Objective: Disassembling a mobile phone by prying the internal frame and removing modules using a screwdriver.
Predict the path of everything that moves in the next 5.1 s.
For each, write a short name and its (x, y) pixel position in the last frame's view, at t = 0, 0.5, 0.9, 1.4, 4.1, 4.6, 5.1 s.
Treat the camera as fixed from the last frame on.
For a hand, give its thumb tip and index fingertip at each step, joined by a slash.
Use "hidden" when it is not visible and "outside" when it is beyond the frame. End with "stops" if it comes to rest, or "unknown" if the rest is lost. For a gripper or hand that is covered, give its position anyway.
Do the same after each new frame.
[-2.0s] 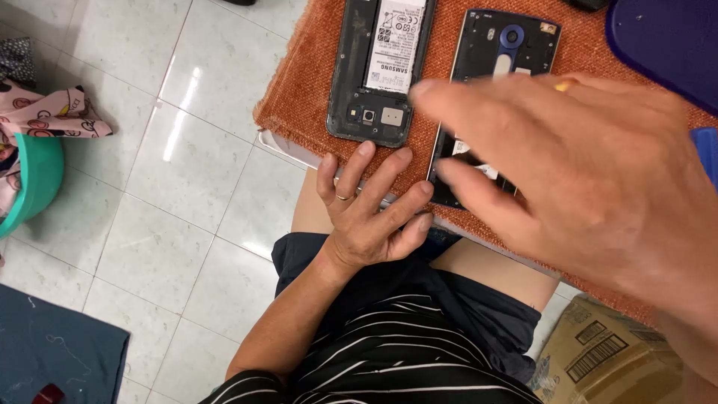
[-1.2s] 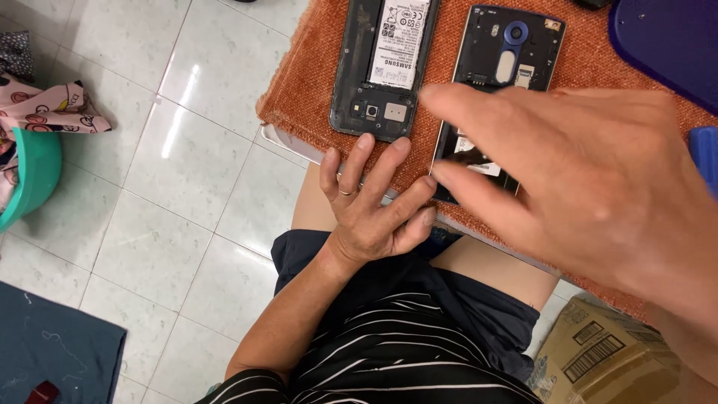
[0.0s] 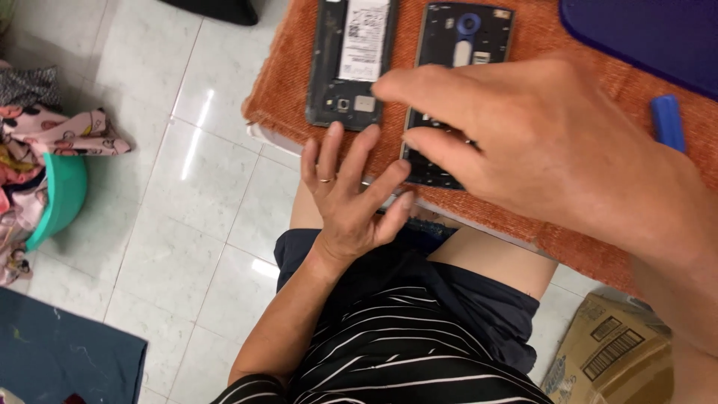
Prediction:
black phone with blue camera ring: (460, 62) (460, 62) (460, 62) (460, 62) (460, 62) (460, 62) (455, 117)
black precision screwdriver: hidden hidden (586, 17) (607, 33) hidden hidden (602, 121)
left hand: (408, 192)/(407, 167) (403, 191)/(387, 185) (417, 196)/(416, 169) (369, 157)/(362, 127) (364, 157)/(362, 131) (514, 213)/(455, 125) (442, 204)/(415, 146)
right hand: (415, 128)/(385, 88) (374, 143)/(348, 147) (564, 14)/(572, 21) (569, 46)/(584, 21) unknown

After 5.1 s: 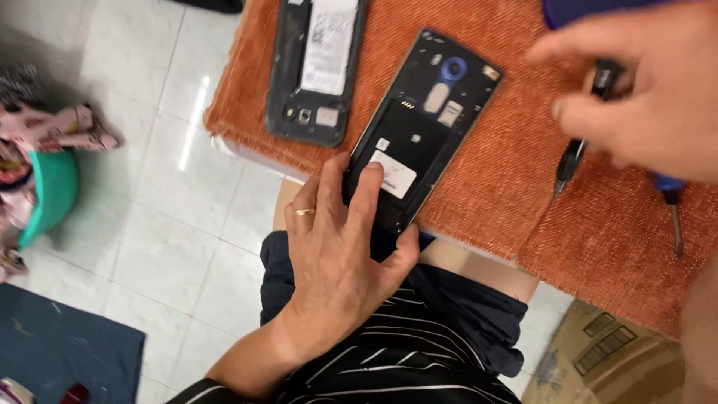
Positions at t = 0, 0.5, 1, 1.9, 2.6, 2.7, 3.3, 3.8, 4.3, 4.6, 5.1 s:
black phone with blue camera ring: (420, 132) (421, 132) (426, 128) (421, 129) (421, 133) (422, 133) (425, 125) (375, 127) stops
black precision screwdriver: (581, 135) (531, 147) (561, 158) (565, 170) (567, 178) (569, 179) (540, 125) outside outside outside outside
left hand: (410, 221)/(375, 165) (413, 225)/(358, 191) (413, 231)/(348, 197) (413, 234)/(343, 199) (412, 231)/(344, 198) (413, 231)/(344, 199) (434, 226)/(366, 177) (343, 161)/(295, 120) (314, 167)/(310, 125) stops
right hand: (554, 100)/(522, 51) (514, 115)/(489, 63) (537, 114)/(508, 49) (542, 138)/(505, 61) (548, 142)/(507, 64) (552, 144)/(509, 66) (518, 96)/(490, 35) outside outside outside outside

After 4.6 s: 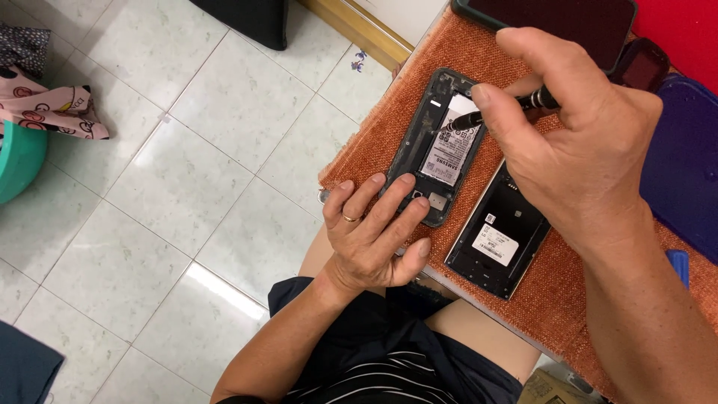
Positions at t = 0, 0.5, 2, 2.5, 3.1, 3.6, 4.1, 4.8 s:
black precision screwdriver: (499, 111) (491, 104) hidden (475, 94) (474, 91) (481, 85) (496, 85) (487, 88)
right hand: (484, 79)/(508, 38) (469, 64)/(478, 61) unknown

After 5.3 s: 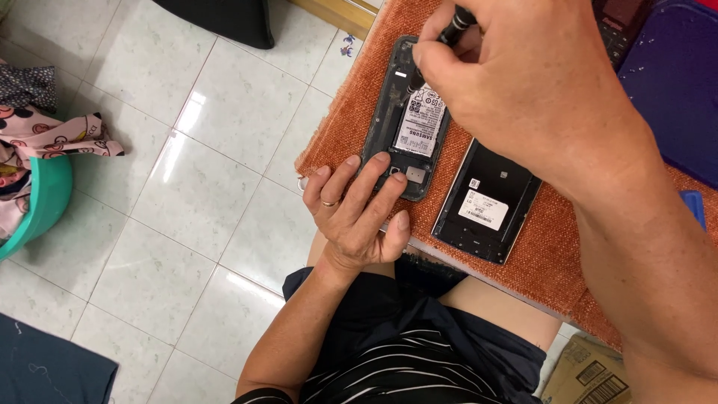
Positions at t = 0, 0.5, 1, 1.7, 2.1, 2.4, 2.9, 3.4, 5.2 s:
black precision screwdriver: (440, 47) (438, 48) (433, 51) (440, 44) (473, 18) (489, 21) (479, 27) (478, 30) (467, 23)
left hand: (397, 215)/(402, 181) (397, 214)/(402, 180) (397, 214)/(402, 180) (396, 214)/(401, 180) (388, 159)/(387, 146) (404, 101)/(362, 122) (370, 101)/(366, 124) (373, 90)/(378, 112) (395, 93)/(385, 119)
right hand: (447, 17)/(465, 47) (416, 47)/(410, 29) (449, 53)/(402, 29) (434, 42)/(380, 5) (468, 10)/(470, 38) (495, 21)/(499, 48) (482, 30)/(507, 51) (472, 41)/(504, 42) (464, 39)/(502, 48)

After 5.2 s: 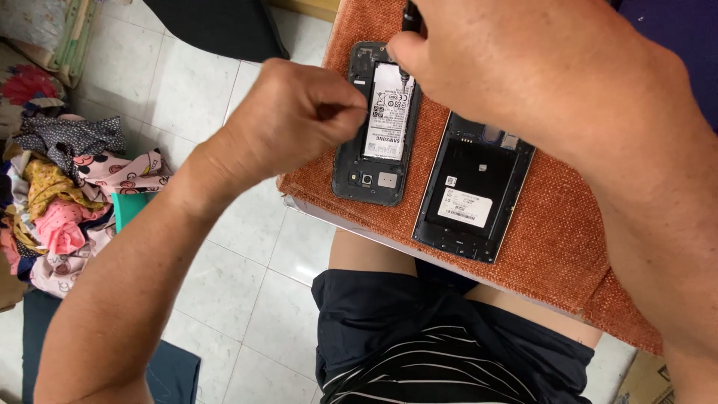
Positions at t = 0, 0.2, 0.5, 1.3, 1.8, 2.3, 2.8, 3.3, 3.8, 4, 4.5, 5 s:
black precision screwdriver: (411, 22) (416, 23) (458, 30) (463, 114) (449, 117) (534, 91) (615, 74) (629, 114) (591, 123) (586, 122) (589, 124) (593, 125)
left hand: (353, 106)/(344, 133) (362, 117)/(346, 140) (363, 123)/(357, 137) (356, 117)/(366, 106) (347, 118)/(359, 109) (323, 135)/(339, 137) (318, 137)/(330, 137) (313, 135)/(327, 137) (318, 134)/(334, 146) stops
right hand: (412, 39)/(454, 39) (426, 26)/(480, 40) (451, 39)/(507, 73) (456, 110)/(469, 57) (445, 108)/(454, 64) (533, 80)/(572, 22) (632, 55)/(672, 10) (643, 97)/(682, 47) (597, 106)/(631, 62) (591, 108)/(624, 63) (593, 111)/(626, 67) (595, 111)/(630, 69)

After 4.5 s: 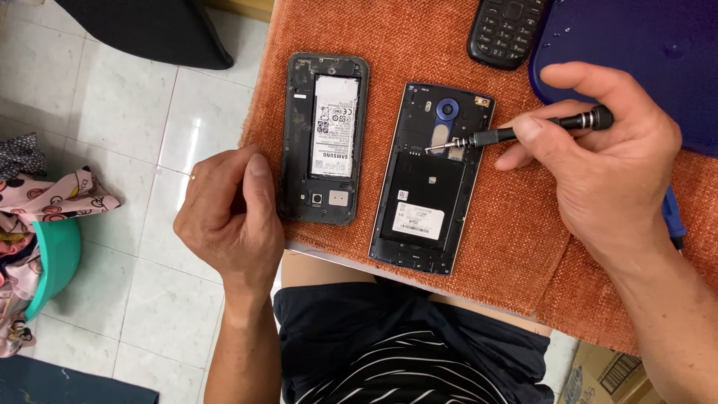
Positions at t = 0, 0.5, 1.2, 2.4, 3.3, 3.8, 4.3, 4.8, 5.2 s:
black precision screwdriver: (519, 132) (522, 134) (521, 136) (447, 118) (453, 132) (456, 128) (444, 136) (460, 136) (470, 132)
left hand: (250, 158)/(266, 164) (249, 158)/(266, 165) (250, 158)/(267, 163) (246, 159)/(264, 167) (240, 157)/(261, 166) (240, 157)/(262, 167) (242, 158)/(263, 167) (242, 163)/(258, 168) (250, 174)/(253, 157)
right hand: (522, 120)/(547, 78) (523, 121)/(550, 81) (521, 123)/(550, 83) (433, 130)/(387, 77) (415, 133)/(397, 89) (425, 123)/(411, 83) (434, 128)/(403, 93) (435, 127)/(405, 89) (435, 144)/(408, 87)

